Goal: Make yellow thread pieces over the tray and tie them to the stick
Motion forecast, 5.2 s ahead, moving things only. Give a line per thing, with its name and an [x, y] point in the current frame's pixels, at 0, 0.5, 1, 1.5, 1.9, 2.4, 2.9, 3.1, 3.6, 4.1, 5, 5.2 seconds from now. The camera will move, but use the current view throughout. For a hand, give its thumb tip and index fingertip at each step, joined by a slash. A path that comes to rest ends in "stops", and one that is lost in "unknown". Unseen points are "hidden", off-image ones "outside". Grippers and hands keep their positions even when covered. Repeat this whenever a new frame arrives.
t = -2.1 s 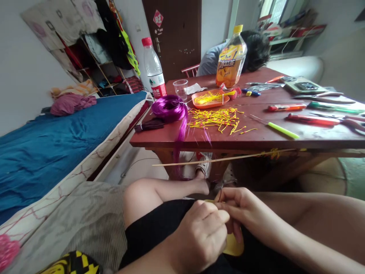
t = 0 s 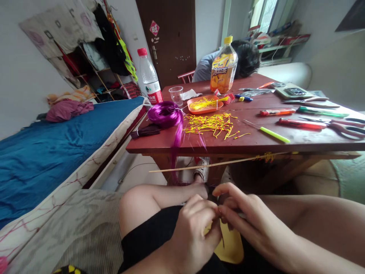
yellow thread piece with dark cord: [221, 221] [219, 227] [220, 208] [223, 226] [220, 205] [228, 229] [220, 204] [229, 233] [226, 227] [228, 235] [228, 237] [232, 245]
left hand: [215, 216]/[223, 230] [225, 221]/[222, 227] [221, 226]/[230, 235] [226, 230]/[223, 233] [224, 234]/[230, 238] [225, 232]/[220, 231] [228, 236]/[233, 241] [228, 234]/[231, 244] [222, 231]/[227, 242] [229, 245]/[228, 250] [229, 248]/[230, 253] [228, 248]/[226, 246]
right hand: [218, 205]/[214, 204] [233, 225]/[220, 230] [214, 199]/[219, 213] [239, 236]/[223, 239] [211, 204]/[219, 217] [240, 246]/[226, 246] [214, 202]/[220, 218] [226, 229]/[221, 224] [217, 211]/[226, 227] [230, 255]/[223, 253] [232, 256]/[223, 254] [240, 260]/[226, 260]

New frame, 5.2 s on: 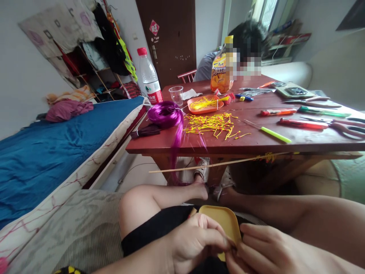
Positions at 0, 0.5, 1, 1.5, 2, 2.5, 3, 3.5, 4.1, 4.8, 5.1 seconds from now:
yellow thread piece with dark cord: [233, 247] [232, 246] [229, 227] [221, 227] [219, 227] [219, 232] [220, 231] [219, 234] [220, 241] [218, 238] [219, 236]
left hand: [229, 250]/[228, 248] [228, 250]/[227, 248] [220, 240]/[227, 259] [215, 230]/[220, 239] [213, 224]/[218, 234] [213, 232]/[218, 238] [217, 232]/[215, 237] [216, 235]/[218, 239] [217, 240]/[220, 245] [211, 239]/[213, 247] [215, 239]/[217, 244]
right hand: [241, 262]/[227, 262] [237, 258]/[224, 262] [216, 220]/[223, 235] [226, 231]/[225, 236] [222, 226]/[223, 240] [215, 232]/[224, 245] [221, 234]/[220, 242] [217, 233]/[223, 249] [220, 240]/[223, 251] [216, 239]/[222, 254] [217, 238]/[224, 252]

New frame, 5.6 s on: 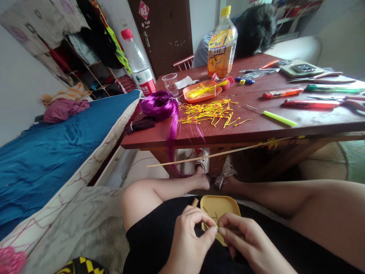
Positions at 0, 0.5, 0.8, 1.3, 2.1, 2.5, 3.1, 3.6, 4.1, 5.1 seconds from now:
left hand: [212, 228]/[217, 233] [210, 226]/[216, 232] [213, 226]/[217, 234] [213, 228]/[217, 236] [216, 224]/[217, 229] [217, 228]/[218, 225] [222, 225]/[216, 228] [220, 233]/[214, 229] [220, 233]/[215, 230] [223, 221]/[222, 231]
right hand: [214, 225]/[222, 238] [221, 226]/[221, 237] [218, 225]/[223, 239] [218, 225]/[226, 239] [215, 226]/[223, 239] [216, 226]/[223, 241] [222, 224]/[220, 229] [225, 227]/[217, 227] [231, 231]/[219, 236] [220, 232]/[223, 246]

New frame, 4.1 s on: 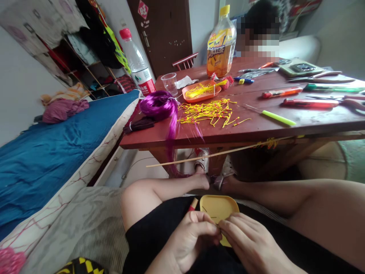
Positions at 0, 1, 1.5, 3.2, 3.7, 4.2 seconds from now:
yellow thread piece with dark cord: [218, 226] [222, 230] [223, 219] [219, 227] [217, 232] [215, 237]
left hand: [219, 233]/[214, 230] [222, 221]/[221, 231] [219, 233]/[223, 244] [214, 232]/[216, 246] [214, 256]/[215, 268] [215, 249]/[218, 263]
right hand: [230, 231]/[218, 236] [219, 232]/[222, 246] [220, 219]/[221, 229] [219, 228]/[220, 243] unknown

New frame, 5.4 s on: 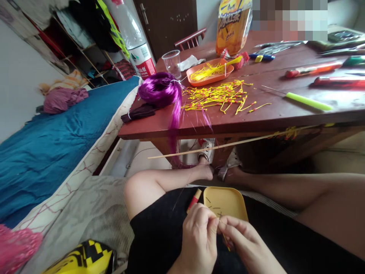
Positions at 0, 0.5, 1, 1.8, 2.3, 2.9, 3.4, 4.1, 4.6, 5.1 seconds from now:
yellow thread piece with dark cord: [222, 225] [222, 220] [224, 222] [219, 233] [222, 226] [224, 230] [227, 233] [225, 229] [228, 230] [218, 226]
left hand: [212, 216]/[216, 227] [229, 229]/[226, 244] [227, 232]/[230, 238] [215, 218]/[216, 230] [215, 223]/[217, 233] [217, 221]/[216, 237] [220, 222]/[216, 237] [219, 217]/[222, 236] [225, 225]/[220, 243] [217, 218]/[215, 234]
right hand: [217, 219]/[224, 242] [223, 222]/[221, 232] [224, 222]/[223, 230] [218, 234]/[221, 250] [223, 230]/[222, 238] [227, 232]/[229, 246] [224, 236]/[221, 236] [226, 232]/[225, 239] [225, 231]/[223, 240] [237, 232]/[234, 210]

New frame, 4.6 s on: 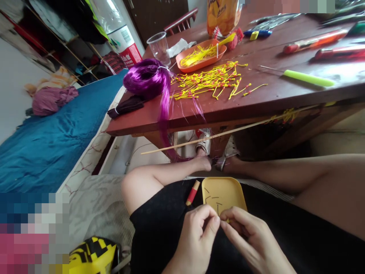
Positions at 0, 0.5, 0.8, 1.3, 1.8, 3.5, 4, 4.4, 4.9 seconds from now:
yellow thread piece with dark cord: [224, 220] [214, 218] [222, 219] [229, 220] [230, 222] [219, 214] [220, 208] [221, 202] [229, 205]
hook tool with lime-green handle: [302, 77] [302, 77] [302, 77] [302, 77] [302, 77] [302, 77] [289, 78] [357, 79] [252, 202]
left hand: [221, 216]/[217, 233] [213, 209]/[212, 225] [217, 216]/[216, 232] [218, 214]/[214, 230] [218, 214]/[216, 232] [221, 212]/[214, 223] unknown
right hand: [221, 222]/[221, 230] [233, 221]/[230, 200] [222, 224]/[216, 226] [224, 223]/[220, 224] [223, 223]/[223, 229] unknown

